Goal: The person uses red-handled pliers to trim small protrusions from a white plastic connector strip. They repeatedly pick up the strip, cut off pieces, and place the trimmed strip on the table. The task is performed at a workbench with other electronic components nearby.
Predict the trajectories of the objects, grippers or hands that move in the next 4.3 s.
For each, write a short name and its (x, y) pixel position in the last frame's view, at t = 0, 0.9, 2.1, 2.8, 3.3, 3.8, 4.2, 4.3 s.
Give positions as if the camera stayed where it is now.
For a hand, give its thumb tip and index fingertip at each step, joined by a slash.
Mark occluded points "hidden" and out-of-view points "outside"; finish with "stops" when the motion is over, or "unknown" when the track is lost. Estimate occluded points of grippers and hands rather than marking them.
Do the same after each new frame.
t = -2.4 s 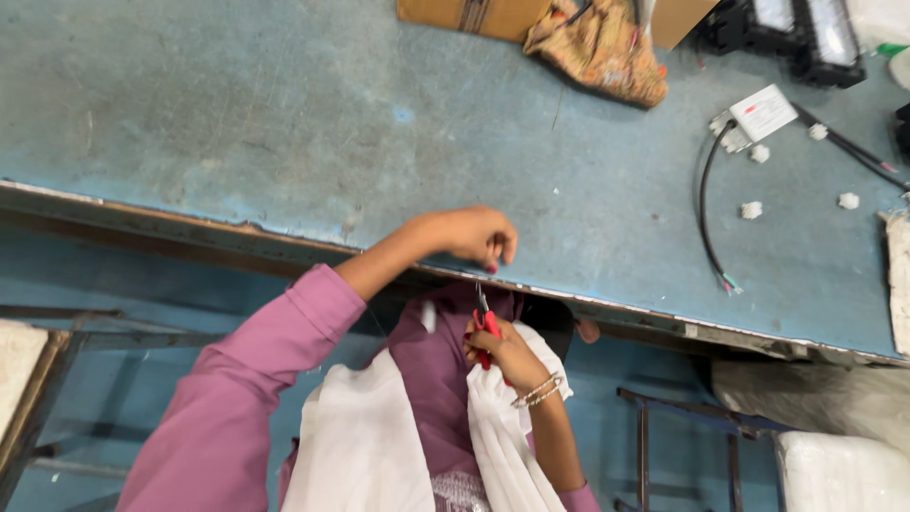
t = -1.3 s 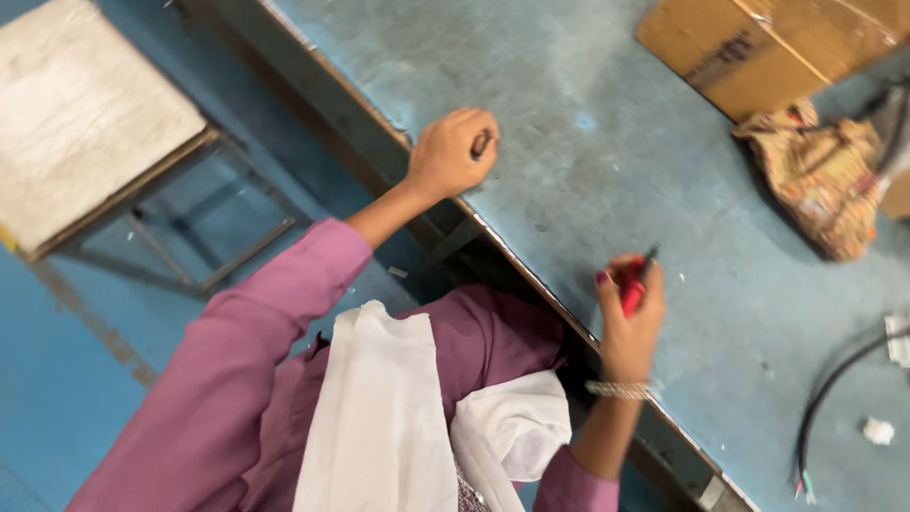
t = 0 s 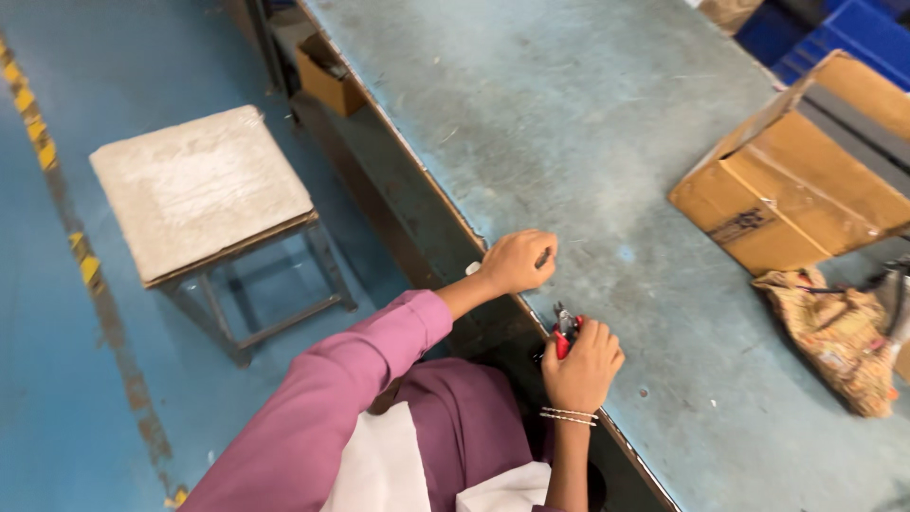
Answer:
right hand: (556, 335)/(579, 321) (557, 339)/(581, 327) (568, 342)/(594, 335) stops

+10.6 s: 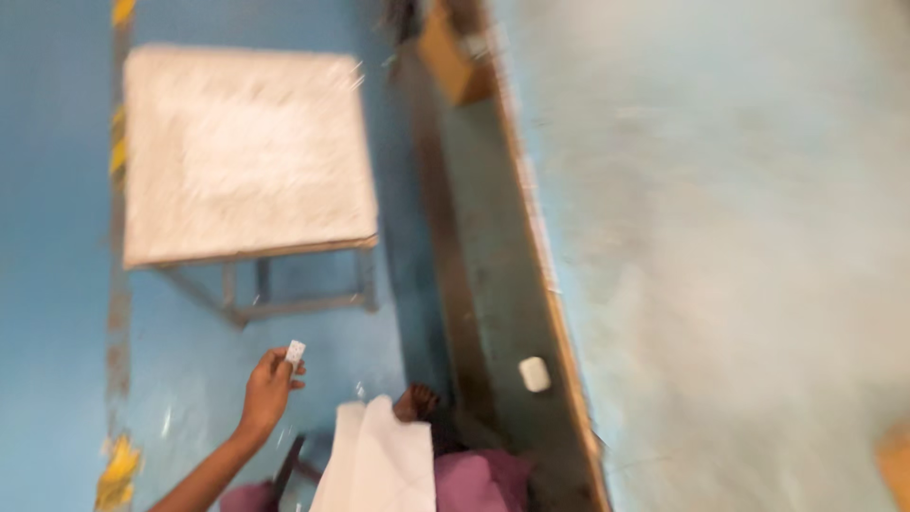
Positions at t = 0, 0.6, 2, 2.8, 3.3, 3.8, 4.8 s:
red-handled cutting pliers: hidden (579, 390) (613, 365) (599, 336) (604, 335) stops
white plastic connector strip: (294, 354) (568, 314) (611, 284) stops
left hand: (290, 357)/(299, 351) (561, 313)/(570, 304) (628, 298)/(620, 285) (576, 294)/(635, 292) (577, 298)/(634, 293) (575, 300)/(631, 295) (582, 303)/(636, 288)
right hand: (589, 478)/(619, 472) (579, 383)/(566, 371) (605, 372)/(587, 350) (594, 341)/(572, 332) (597, 342)/(577, 336) (596, 333)/(585, 338) (605, 331)/(611, 345)

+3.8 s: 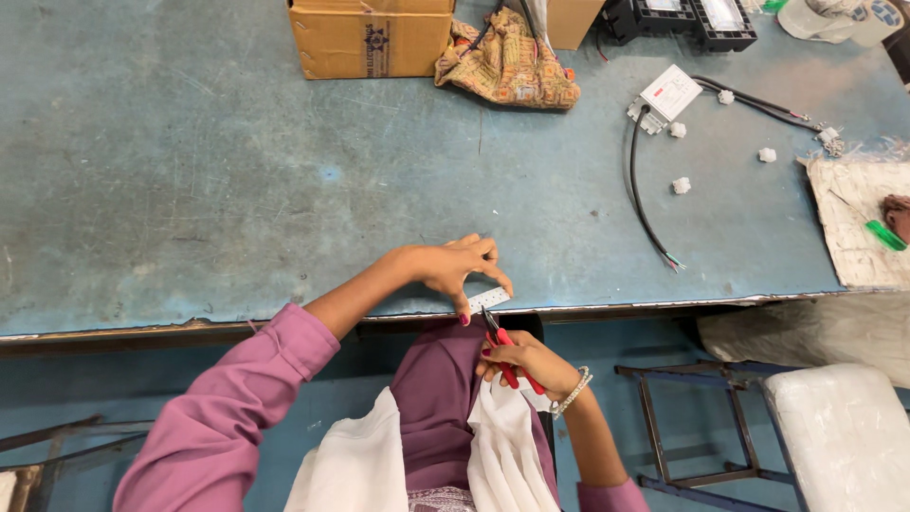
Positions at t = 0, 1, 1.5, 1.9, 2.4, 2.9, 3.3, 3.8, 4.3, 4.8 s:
red-handled cutting pliers: (502, 346) (506, 333) (510, 328) (506, 331) (486, 265) (483, 248) (480, 307) (480, 339) (482, 363) (508, 356)
white plastic connector strip: (488, 299) (489, 297) (491, 292) (492, 287) (490, 232) (487, 213) (453, 267) (443, 308) (443, 331) (443, 308)
left hand: (462, 326)/(509, 295) (466, 329)/(509, 289) (491, 308)/(517, 268) (496, 222)/(519, 251) (497, 283)/(498, 288) (493, 263)/(496, 273) (463, 213)/(482, 231) (480, 200)/(474, 265) (443, 209)/(445, 272) (389, 223)/(412, 258)
right hand: (493, 349)/(487, 356) (503, 338)/(515, 346) (500, 334)/(514, 337) (486, 331)/(498, 353) (469, 275)/(468, 297) (467, 261)/(463, 281) (463, 320)/(483, 326) (473, 352)/(486, 350) (483, 368)/(492, 355) (475, 342)/(486, 320)

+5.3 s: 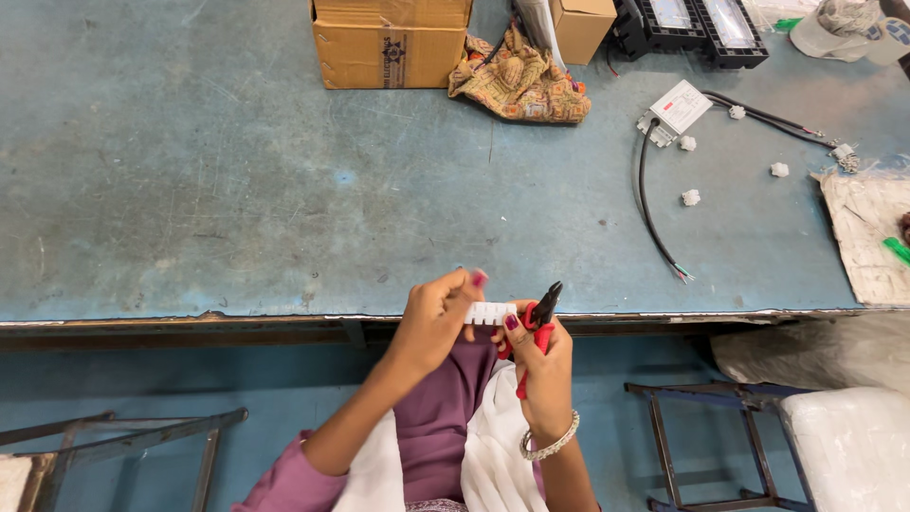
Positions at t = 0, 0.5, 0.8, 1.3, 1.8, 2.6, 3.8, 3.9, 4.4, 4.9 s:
red-handled cutting pliers: (533, 327) (485, 369) (475, 353) (476, 348) (476, 348) (490, 343) (486, 361) (481, 368) (483, 382) (477, 367)
white plastic connector strip: (489, 313) (462, 292) (465, 293) (461, 294) (460, 294) (463, 296) (465, 291) (466, 293) (470, 275) (467, 285)
left hand: (478, 288)/(478, 308) (453, 296)/(460, 282) (455, 299)/(463, 285) (453, 299)/(461, 288) (452, 299)/(457, 288) (454, 304)/(462, 291) (458, 296)/(462, 282) (456, 299)/(466, 274) (469, 289)/(485, 263) (453, 281)/(459, 267)
right hand: (510, 317)/(504, 312) (487, 364)/(448, 357) (474, 352)/(446, 348) (471, 357)/(450, 348) (468, 355)/(454, 354) (467, 337)/(496, 353) (475, 349)/(471, 356) (484, 347)/(469, 357) (497, 377)/(453, 371) (481, 383)/(444, 361)

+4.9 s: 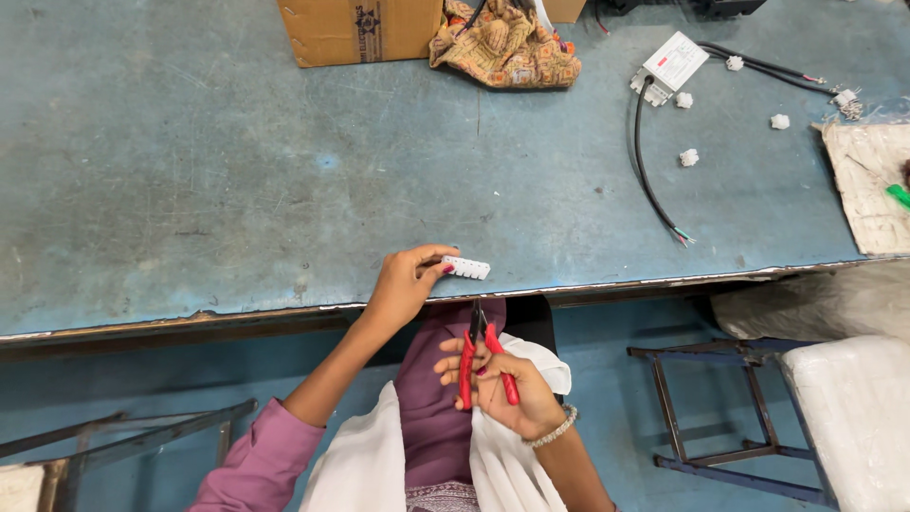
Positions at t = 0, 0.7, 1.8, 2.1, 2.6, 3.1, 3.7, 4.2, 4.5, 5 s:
red-handled cutting pliers: (481, 351) (475, 329) (480, 331) (481, 330) (481, 327) (485, 315) (488, 313) (488, 313) (480, 319) (483, 311)
left hand: (450, 264)/(455, 249) (450, 279)/(455, 267) (454, 282)/(456, 271) (454, 282)/(456, 271) (451, 282)/(459, 272) (452, 283)/(456, 274) (455, 283)/(457, 273) (461, 263)/(465, 250) (483, 231)/(496, 239) (440, 233)/(453, 233)
right hand: (486, 367)/(446, 347) (475, 344)/(451, 334) (478, 345)/(454, 338) (480, 344)/(457, 337) (478, 341)/(458, 337) (470, 326)/(487, 337) (483, 331)/(499, 335) (484, 333)/(495, 326) (468, 331)/(472, 339) (468, 315)/(486, 329)

